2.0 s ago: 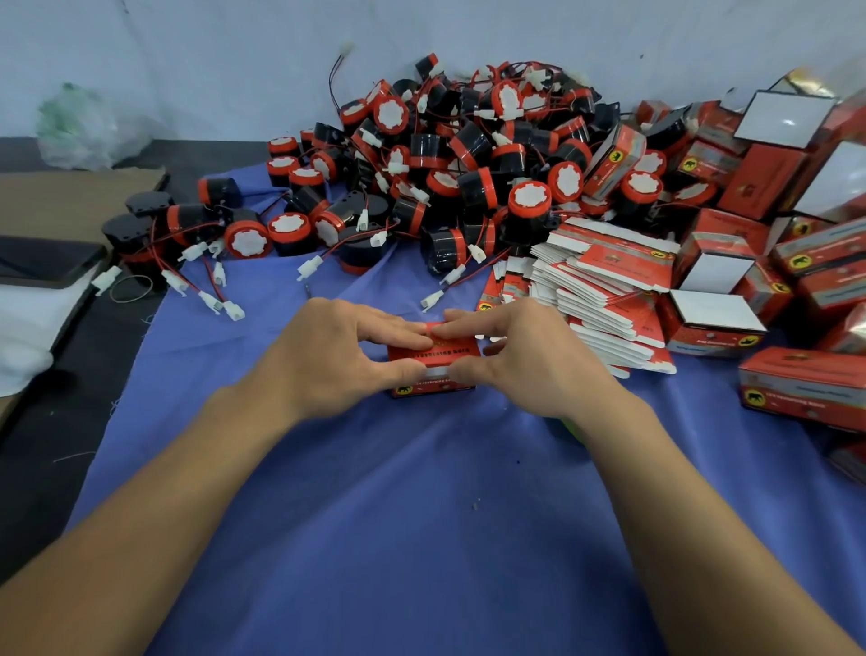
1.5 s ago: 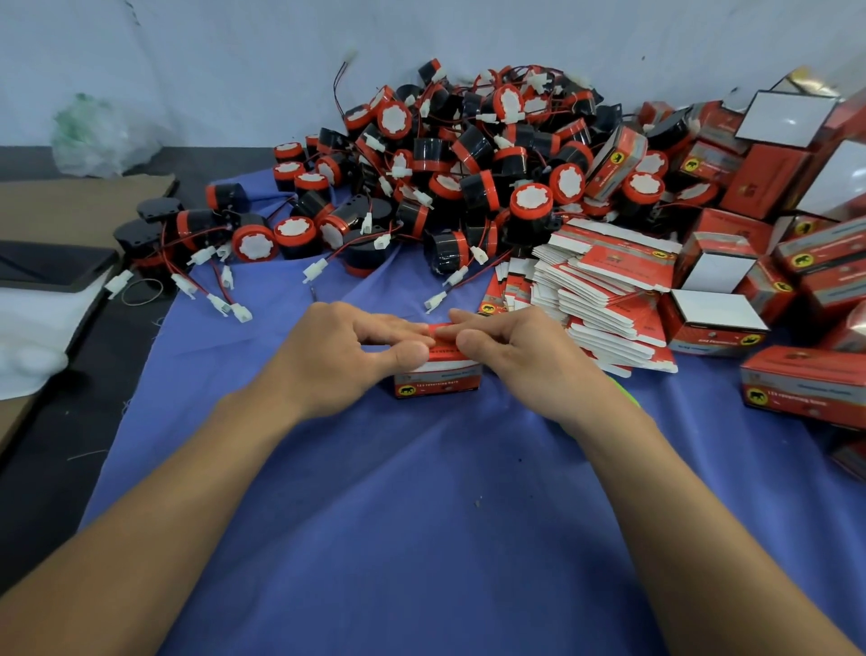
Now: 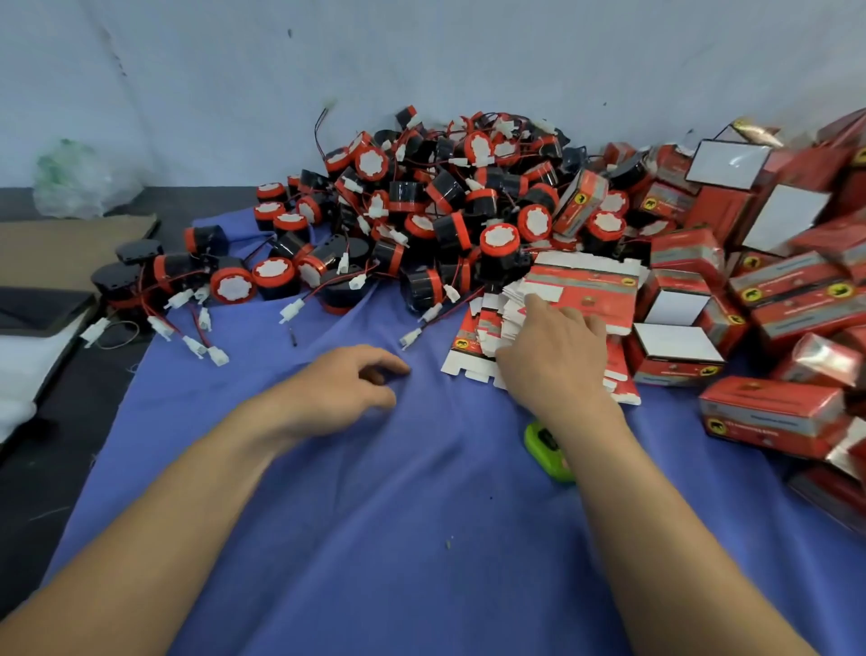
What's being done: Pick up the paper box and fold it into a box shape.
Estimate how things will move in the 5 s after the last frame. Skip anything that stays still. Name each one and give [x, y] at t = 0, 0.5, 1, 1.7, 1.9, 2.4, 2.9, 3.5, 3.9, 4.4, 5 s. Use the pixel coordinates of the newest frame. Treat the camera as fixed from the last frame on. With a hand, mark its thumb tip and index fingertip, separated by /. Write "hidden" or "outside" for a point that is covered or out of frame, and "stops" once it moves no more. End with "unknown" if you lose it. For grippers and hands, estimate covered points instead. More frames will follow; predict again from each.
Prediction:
red paper box: [579, 289] [531, 315] [430, 323] [419, 327] [420, 327] [443, 328] [426, 355] [416, 364] [415, 363] [432, 367] [436, 374]
left hand: [387, 401]/[409, 373] [398, 374]/[411, 377] [378, 304]/[390, 290] [407, 333]/[423, 319] [409, 333]/[424, 318] [394, 315]/[411, 261] [412, 310]/[401, 315] [391, 338]/[412, 320] [392, 337]/[422, 313] [405, 316]/[443, 317] [428, 371]/[439, 306]
right hand: [513, 344]/[528, 304] [520, 343]/[515, 335] [495, 313]/[472, 301] [392, 381]/[403, 335] [404, 382]/[403, 341] [464, 316]/[491, 316] [462, 325]/[465, 325] [428, 363]/[440, 334] [438, 344]/[440, 330] [464, 351]/[449, 322] [466, 348]/[457, 332]

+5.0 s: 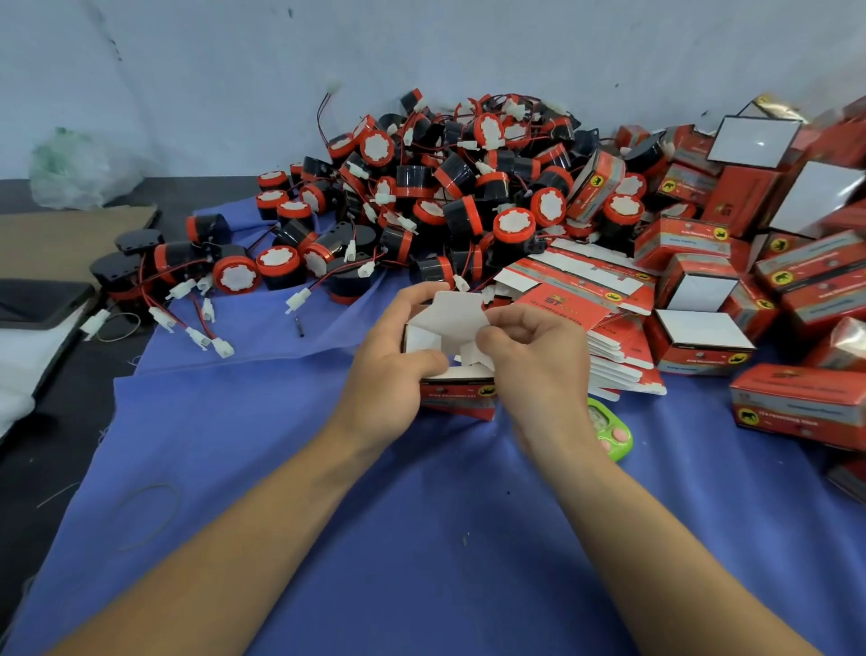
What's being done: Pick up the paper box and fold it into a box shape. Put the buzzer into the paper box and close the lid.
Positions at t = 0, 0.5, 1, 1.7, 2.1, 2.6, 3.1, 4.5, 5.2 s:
red paper box: [452, 363] [446, 378] [448, 361] [442, 302] [400, 342] [404, 344] [410, 336] [408, 334] [420, 347]
black and red buzzer: [432, 272] [432, 272] [432, 272] [432, 272] [432, 272] [446, 217] [574, 151] [394, 345] [401, 346]
left hand: [444, 360]/[455, 290] [416, 349]/[456, 346] [421, 319]/[445, 293] [432, 347]/[423, 297] [375, 394]/[396, 327] [385, 399]/[400, 335] [397, 391]/[414, 314] [390, 373]/[417, 340] [416, 334]/[415, 323]
right hand: [482, 336]/[473, 319] [472, 340]/[454, 339] [487, 310]/[472, 314] [481, 366]/[458, 303] [473, 258]/[454, 222] [447, 221]/[454, 217] [549, 172]/[586, 132] [413, 367]/[390, 312] [481, 262]/[482, 266]

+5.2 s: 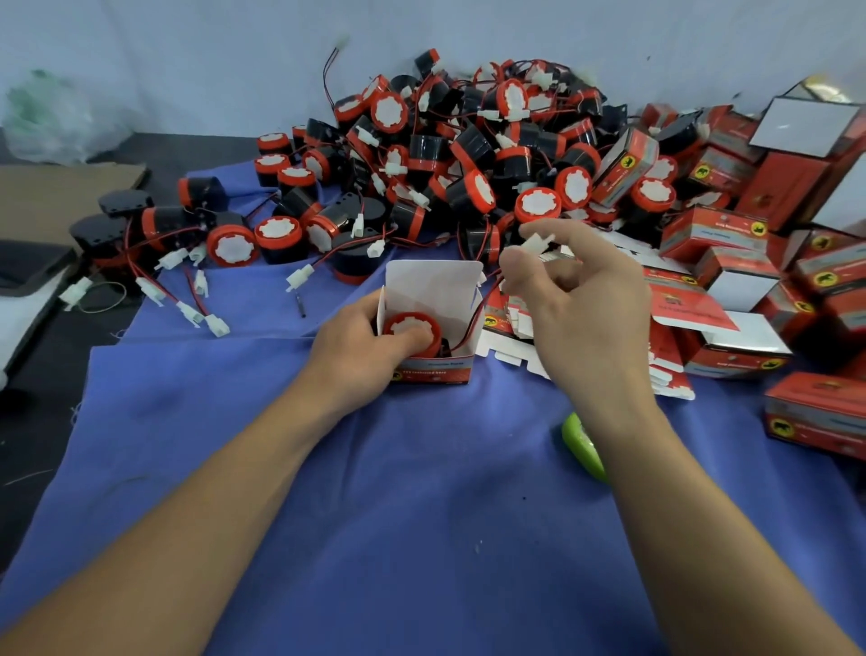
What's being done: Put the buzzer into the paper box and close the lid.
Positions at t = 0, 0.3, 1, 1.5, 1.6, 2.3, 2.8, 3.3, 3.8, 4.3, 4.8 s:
red paper box: [432, 335] [428, 332] [427, 335] [431, 339] [432, 336] [433, 338] [437, 339] [437, 345] [435, 346] [427, 355] [439, 372]
left hand: [428, 321]/[428, 309] [428, 325]/[430, 307] [430, 324]/[435, 317] [437, 330]/[437, 325] [433, 332]/[436, 326] [436, 332]/[442, 317] [438, 335]/[438, 322] [453, 317]/[438, 316] [434, 319]/[426, 313] [422, 346]/[435, 313] [394, 370]/[441, 346]
right hand: [511, 247]/[512, 252] [449, 300]/[449, 289] [462, 307]/[455, 315] [452, 326]/[469, 342] [459, 325]/[454, 320] [476, 346]/[449, 355] [505, 310]/[474, 321] [461, 318]/[470, 326] [462, 330]/[466, 325] [465, 328]/[439, 311] [499, 348]/[444, 335]

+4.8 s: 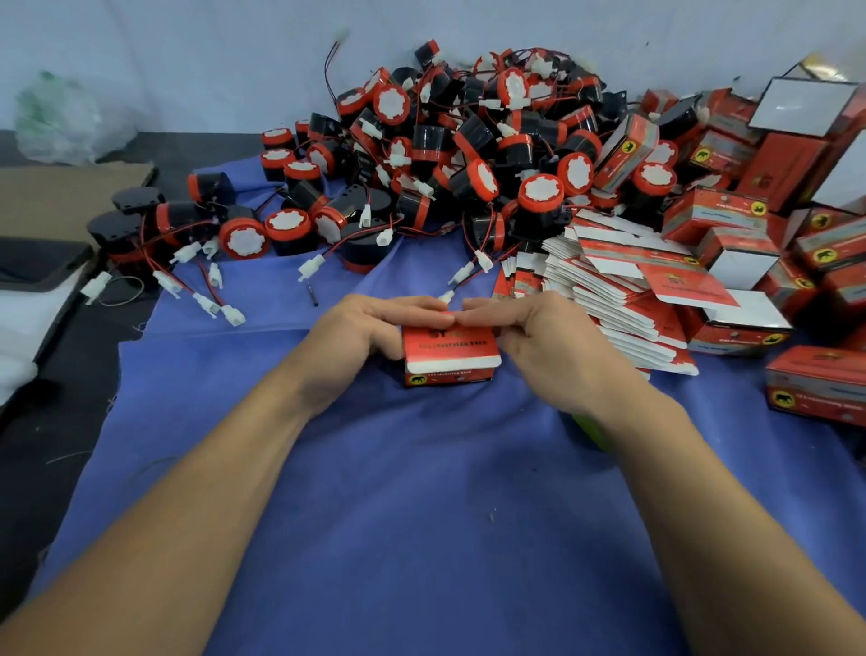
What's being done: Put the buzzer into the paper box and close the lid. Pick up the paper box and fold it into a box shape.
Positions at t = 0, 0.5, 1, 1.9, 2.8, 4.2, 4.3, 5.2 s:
red paper box: [451, 352] [451, 351] [448, 355] [457, 364] outside stops
red paper box: [649, 268] [649, 268] [649, 268] [649, 268] [569, 247] [469, 286] [465, 292] [465, 327]
left hand: [406, 352]/[451, 328] [441, 355]/[454, 321] [450, 331]/[457, 321] [391, 290]/[415, 291] [425, 322]/[437, 310] [435, 340]/[448, 314] [430, 330]/[444, 305] [456, 315]/[435, 301]
right hand: [507, 330]/[453, 318] [462, 361]/[448, 314] [470, 339]/[445, 316] [458, 388]/[490, 350] [615, 267]/[579, 254] [426, 366]/[444, 308] [427, 360]/[457, 321] [505, 322]/[523, 295]

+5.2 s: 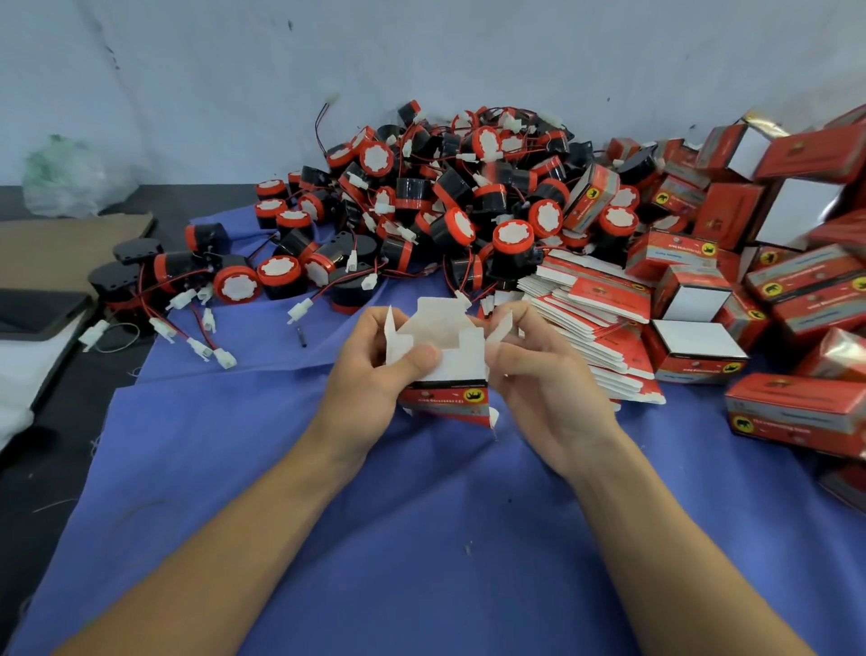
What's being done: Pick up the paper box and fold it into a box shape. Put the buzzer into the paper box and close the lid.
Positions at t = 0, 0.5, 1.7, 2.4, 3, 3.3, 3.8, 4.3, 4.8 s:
red paper box: [442, 365] [430, 376] [449, 372] [448, 381] [447, 387] [436, 328] [423, 354] stops
black and red buzzer: [452, 229] [452, 229] [452, 229] [452, 229] [452, 229] [452, 229] [452, 229] [436, 226] [525, 178]
left hand: [435, 354]/[416, 341] [412, 374]/[418, 330] [430, 366]/[452, 310] [435, 367]/[446, 327] [429, 347]/[440, 315] [434, 344]/[409, 296] [432, 409]/[416, 335] [421, 408]/[417, 336] [420, 409]/[417, 345]
right hand: [478, 360]/[494, 335] [448, 355]/[446, 344] [473, 350]/[456, 322] [463, 377]/[474, 354] [466, 340]/[432, 347] [459, 376]/[437, 316] [502, 271]/[481, 244] [433, 257]/[433, 234] [536, 155]/[552, 140]

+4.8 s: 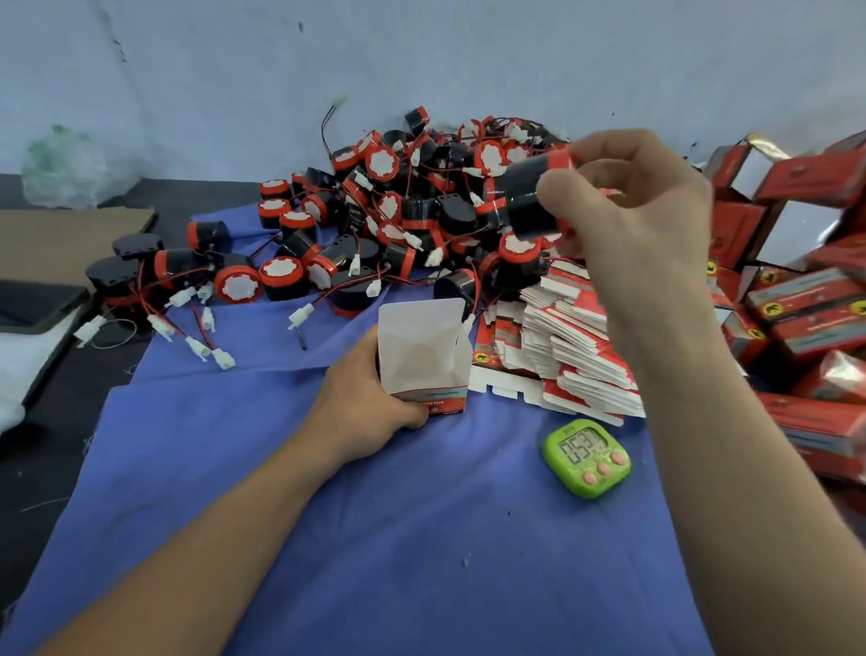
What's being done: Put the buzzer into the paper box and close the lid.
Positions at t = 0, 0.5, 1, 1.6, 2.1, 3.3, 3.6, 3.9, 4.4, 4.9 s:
red paper box: [425, 363] [430, 357] [427, 367] [434, 379] stops
black and red buzzer: [539, 193] [424, 358] [410, 375] [415, 382] stops
left hand: [420, 417]/[419, 352] [436, 409]/[429, 347] [426, 368]/[433, 345] [425, 374]/[433, 352] [434, 373]/[433, 355] [432, 374]/[435, 351] [431, 375]/[432, 359] [427, 374]/[429, 351] [438, 380]/[441, 356] [435, 379]/[435, 354]
right hand: [549, 171]/[566, 156] [388, 357]/[419, 326] [426, 356]/[437, 382] [513, 297]/[502, 316] [448, 342]/[448, 356] [496, 363]/[469, 362] [480, 391]/[467, 405] [448, 364]/[453, 365] [470, 367]/[454, 365] [524, 332]/[499, 327]

